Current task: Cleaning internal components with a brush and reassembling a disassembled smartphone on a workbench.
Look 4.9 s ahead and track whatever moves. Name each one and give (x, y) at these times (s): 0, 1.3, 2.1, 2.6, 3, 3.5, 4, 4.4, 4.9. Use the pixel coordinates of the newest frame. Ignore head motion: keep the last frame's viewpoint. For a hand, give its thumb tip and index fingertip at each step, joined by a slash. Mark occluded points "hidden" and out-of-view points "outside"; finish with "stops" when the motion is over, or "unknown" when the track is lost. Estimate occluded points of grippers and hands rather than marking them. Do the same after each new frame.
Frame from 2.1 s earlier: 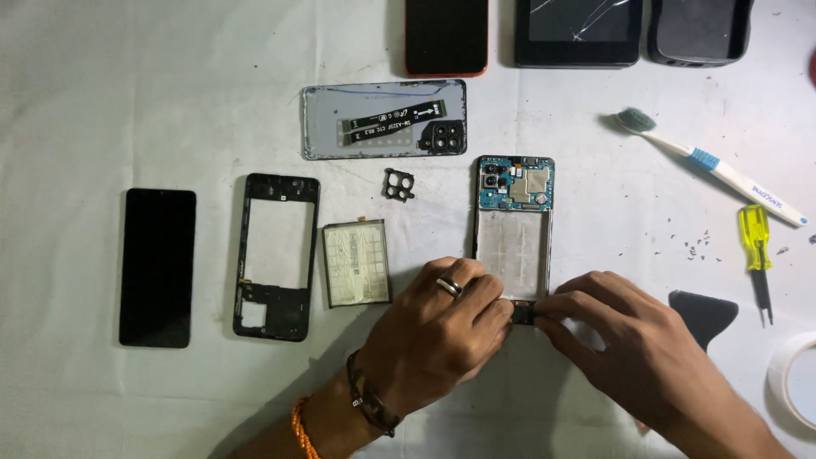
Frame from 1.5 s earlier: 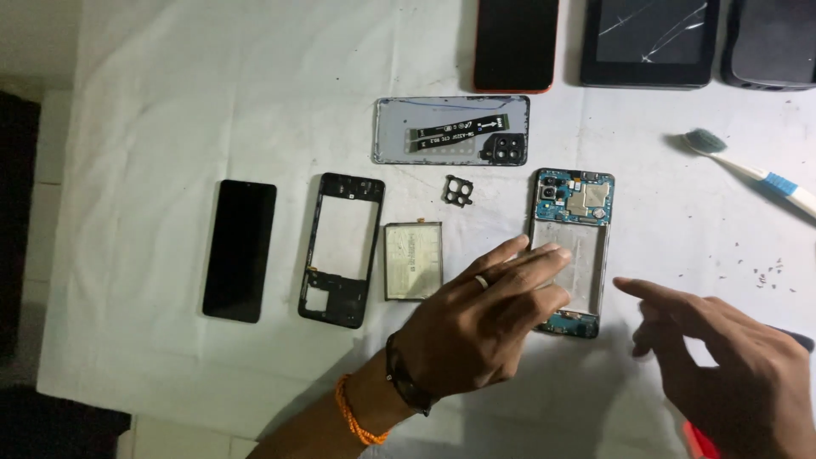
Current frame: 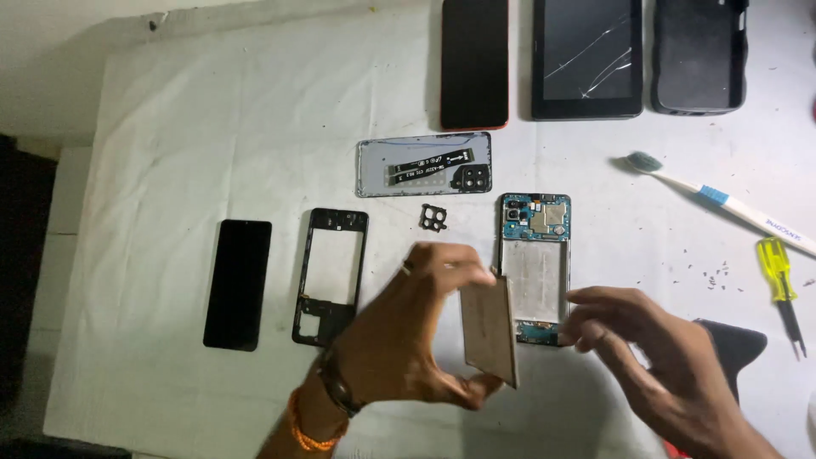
silver phone battery: (490, 329) (541, 350) (546, 286) (539, 282) stops
left hand: (495, 392)/(488, 277) (518, 318)/(523, 320) (506, 342)/(506, 237) (511, 351)/(513, 234) (511, 347)/(514, 235) (512, 343)/(511, 238) (511, 345)/(510, 234) (511, 347)/(509, 236) (511, 310)/(508, 237)
right hand: (584, 332)/(569, 302) (564, 358)/(569, 330) (578, 287)/(583, 259) (566, 278)/(567, 252) (563, 280)/(563, 251) (557, 276)/(564, 243) stops

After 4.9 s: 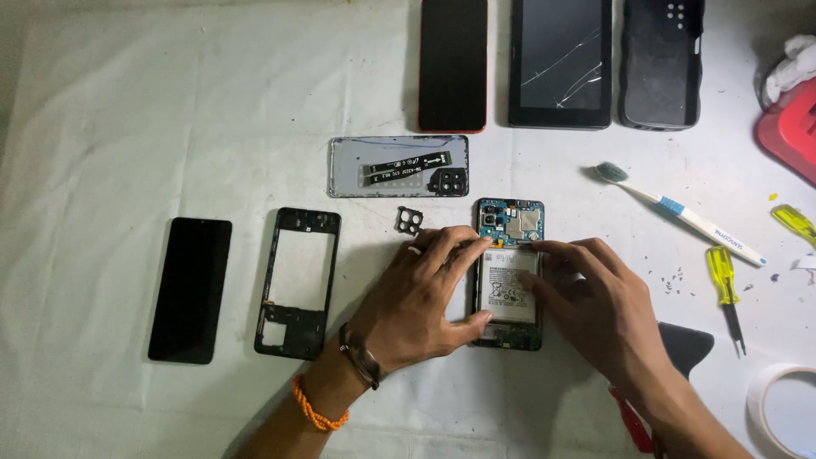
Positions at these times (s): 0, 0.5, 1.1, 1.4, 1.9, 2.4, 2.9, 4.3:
left hand: (488, 316)/(486, 242) (491, 320)/(486, 234) (492, 338)/(483, 236) (491, 340)/(485, 236) (493, 344)/(486, 238) (500, 323)/(486, 237) (493, 323)/(492, 236) (511, 322)/(506, 231)
right hand: (529, 281)/(534, 247) (522, 329)/(517, 266) (521, 332)/(520, 258) (530, 268)/(505, 247) (517, 262)/(495, 235) (523, 273)/(497, 244) (552, 247)/(537, 227) (548, 263)/(536, 223)

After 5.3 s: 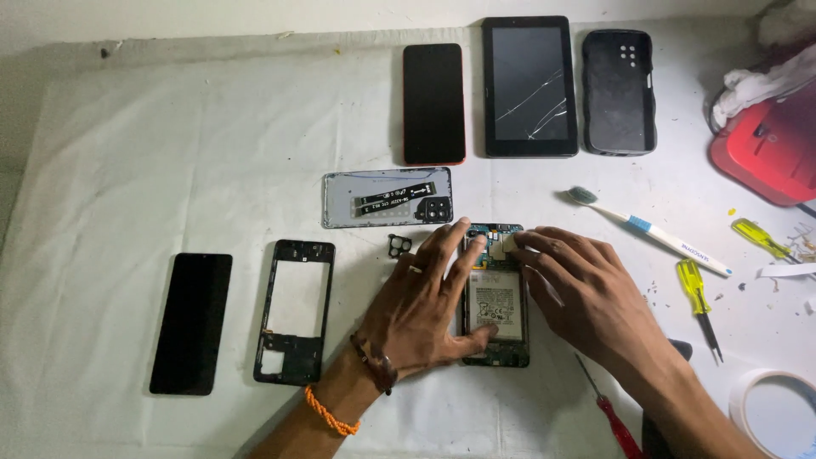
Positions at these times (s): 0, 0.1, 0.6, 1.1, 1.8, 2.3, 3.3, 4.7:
small black camera bracket: (399, 246) (399, 246) (399, 246) (398, 248) (403, 245) (479, 290) (485, 281) (474, 243)
left hand: (495, 334)/(478, 237) (492, 330)/(473, 233) (496, 327)/(475, 237) (392, 262)/(393, 234) (389, 244)/(389, 252) (474, 292)/(469, 286) (484, 304)/(474, 266) (467, 252)/(474, 229)
right hand: (525, 283)/(510, 247) (525, 281)/(511, 247) (524, 279)/(511, 247) (526, 279)/(513, 248) (525, 284)/(511, 249) (479, 317)/(492, 284) (501, 288)/(499, 283) (495, 270)/(481, 252)

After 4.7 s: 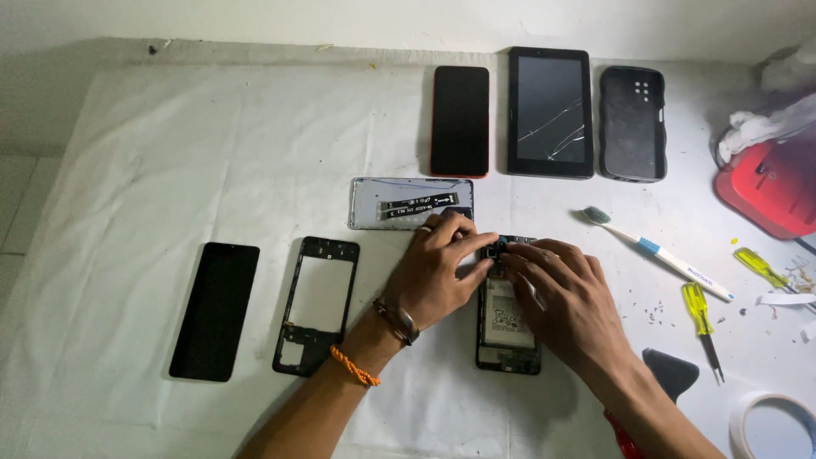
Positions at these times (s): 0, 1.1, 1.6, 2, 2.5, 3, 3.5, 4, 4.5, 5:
small black camera bracket: (495, 252) (493, 252) (493, 252) (489, 295) stops
black flex ribbon cable: (420, 204) (420, 204) (420, 204) (420, 204) (420, 204) (420, 204) (421, 199) (431, 201) (525, 277) (563, 284)
phone chassis with blue circuit board: (510, 305) (510, 305) (510, 305) (510, 303) (505, 349) stops
left hand: (487, 261)/(495, 239) (492, 261)/(491, 243) (490, 258)/(490, 244) (485, 255)/(505, 231) (486, 274)/(506, 258) (401, 216)/(412, 191) (402, 216)/(410, 200) (402, 204)/(410, 197) (528, 312)/(530, 297) (513, 313)/(524, 292)
right hand: (513, 280)/(501, 261) (516, 279)/(503, 261) (515, 282)/(502, 263) (535, 266)/(526, 245) (534, 291)/(525, 275) (547, 292)/(531, 275) (557, 288)/(540, 274) (568, 281)/(549, 271) (550, 281)/(558, 259) (578, 268)/(574, 267)

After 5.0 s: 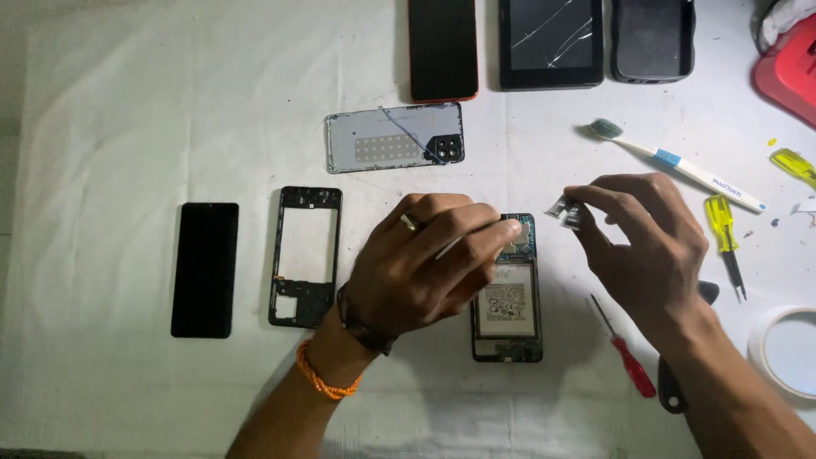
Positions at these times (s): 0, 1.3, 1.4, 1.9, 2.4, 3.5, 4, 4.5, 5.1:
black flex ribbon cable: (565, 212) (526, 301) (523, 301) (520, 299) stops
left hand: (498, 249)/(509, 225) (471, 254)/(475, 245) (472, 252)/(474, 247) (471, 254)/(471, 254) (472, 255)/(473, 251) (486, 258)/(488, 253) (484, 253)/(490, 246) stops
right hand: (580, 192)/(574, 191) (518, 293)/(509, 281) (522, 288)/(511, 286) (519, 285)/(508, 282) (518, 294)/(509, 280) (537, 295)/(516, 291) (535, 290)/(518, 279) (531, 293)/(514, 277) (531, 289)/(515, 272)

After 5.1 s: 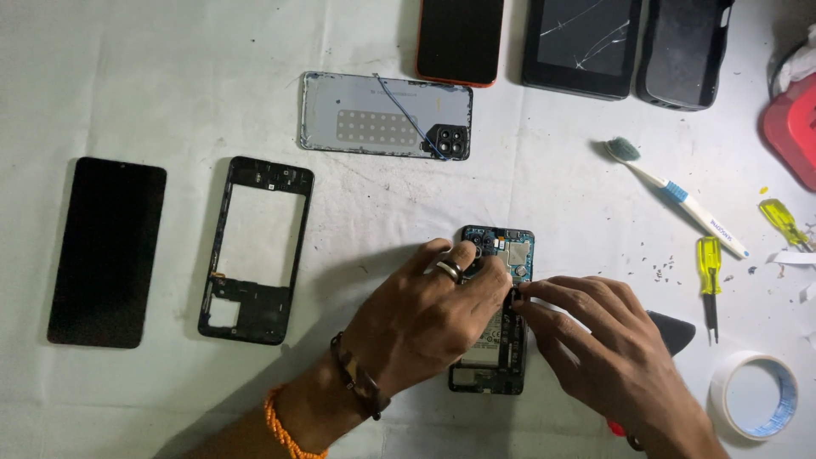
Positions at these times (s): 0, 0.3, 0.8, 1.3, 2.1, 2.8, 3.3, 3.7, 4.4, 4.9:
left hand: (486, 279)/(498, 274) (485, 277)/(499, 269) (484, 282)/(497, 270) (494, 298)/(502, 275) (489, 291)/(507, 286) (502, 342)/(512, 312) (507, 367)/(506, 315) (483, 384)/(506, 350) (497, 376)/(486, 343) (503, 360)/(479, 347)
right hand: (529, 322)/(516, 303) (528, 320)/(518, 301) (529, 312)/(517, 300) (524, 317)/(516, 305) (540, 328)/(536, 319) (529, 394)/(520, 392) (540, 403)/(534, 394) (513, 405)/(507, 390) (509, 389)/(506, 384) (505, 375)/(508, 377)

